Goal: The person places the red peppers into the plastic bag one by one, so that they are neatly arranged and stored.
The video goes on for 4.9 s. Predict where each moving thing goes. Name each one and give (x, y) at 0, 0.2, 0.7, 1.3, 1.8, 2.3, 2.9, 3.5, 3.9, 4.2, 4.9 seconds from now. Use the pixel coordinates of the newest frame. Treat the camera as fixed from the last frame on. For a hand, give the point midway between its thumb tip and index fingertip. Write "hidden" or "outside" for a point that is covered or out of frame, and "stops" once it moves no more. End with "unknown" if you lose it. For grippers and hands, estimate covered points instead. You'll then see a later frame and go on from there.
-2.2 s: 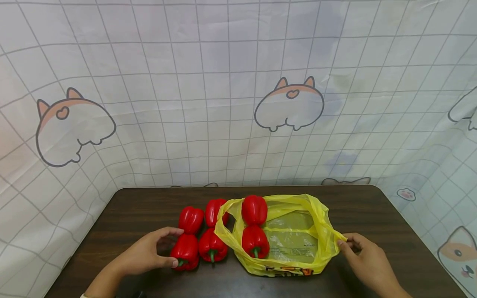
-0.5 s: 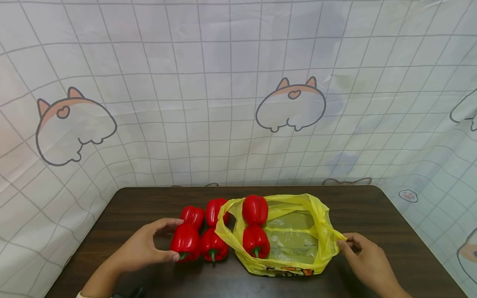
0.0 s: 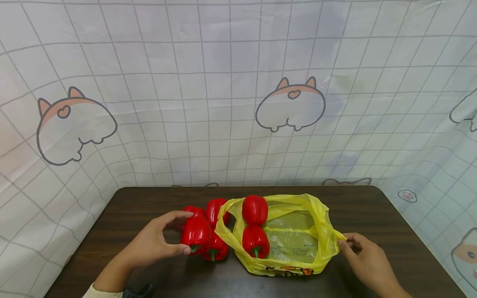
red bell pepper: (197, 234) (203, 232) (218, 232) (233, 229) (247, 230) (259, 231) (273, 233) (281, 235) (283, 236) (283, 239) (284, 243)
left hand: (193, 228) (200, 227) (214, 226) (229, 224) (242, 224) (254, 224) (267, 227) (276, 229) (279, 231) (280, 234) (282, 239)

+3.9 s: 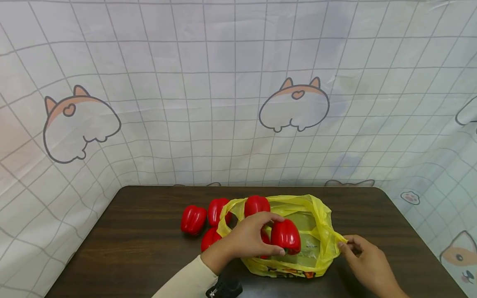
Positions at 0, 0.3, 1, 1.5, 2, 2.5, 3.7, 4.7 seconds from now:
red bell pepper: (285, 237) (285, 239) (286, 244) stops
left hand: (281, 231) (282, 235) (284, 239) (282, 241) (275, 237) (259, 229) (212, 215) (193, 214)

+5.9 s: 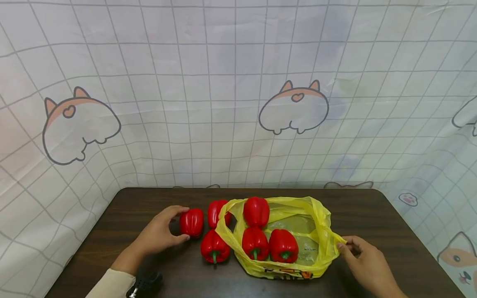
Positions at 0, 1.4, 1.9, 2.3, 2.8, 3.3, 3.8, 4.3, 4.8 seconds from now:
red bell pepper: (192, 223) (214, 206) (224, 205) (234, 204) (249, 205) (261, 208) (269, 210) (276, 210) (280, 211)
left hand: (191, 219) (211, 205) (221, 203) (229, 202) (244, 204) (256, 206) (263, 206) (271, 207) (276, 207)

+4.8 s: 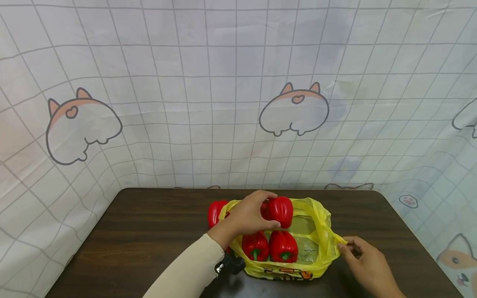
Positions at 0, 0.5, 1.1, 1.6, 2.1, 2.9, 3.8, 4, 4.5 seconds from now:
left hand: (276, 209) (279, 210) (278, 212) (277, 213) (272, 213) (251, 219) (229, 226) (224, 228) (215, 233)

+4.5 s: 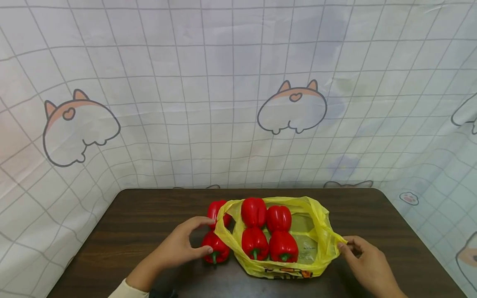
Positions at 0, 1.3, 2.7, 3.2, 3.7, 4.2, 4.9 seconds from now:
red bell pepper: (216, 248) (216, 248) (207, 244) (203, 232) (208, 225) (223, 223) (243, 219)
left hand: (215, 233) (211, 241) (203, 238) (198, 228) (203, 221) (216, 219) (238, 218)

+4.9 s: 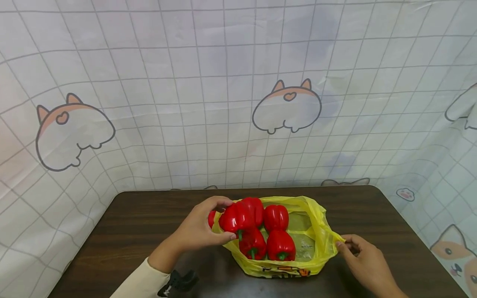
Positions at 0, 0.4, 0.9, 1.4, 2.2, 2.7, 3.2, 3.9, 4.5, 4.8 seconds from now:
red bell pepper: (236, 219) (253, 220) (268, 223) (281, 225) (301, 233) (306, 233) (309, 236) (309, 247) stops
left hand: (234, 218) (248, 217) (262, 219) (274, 221) (294, 227) (299, 229) (302, 232) (306, 239) (293, 232) (281, 225)

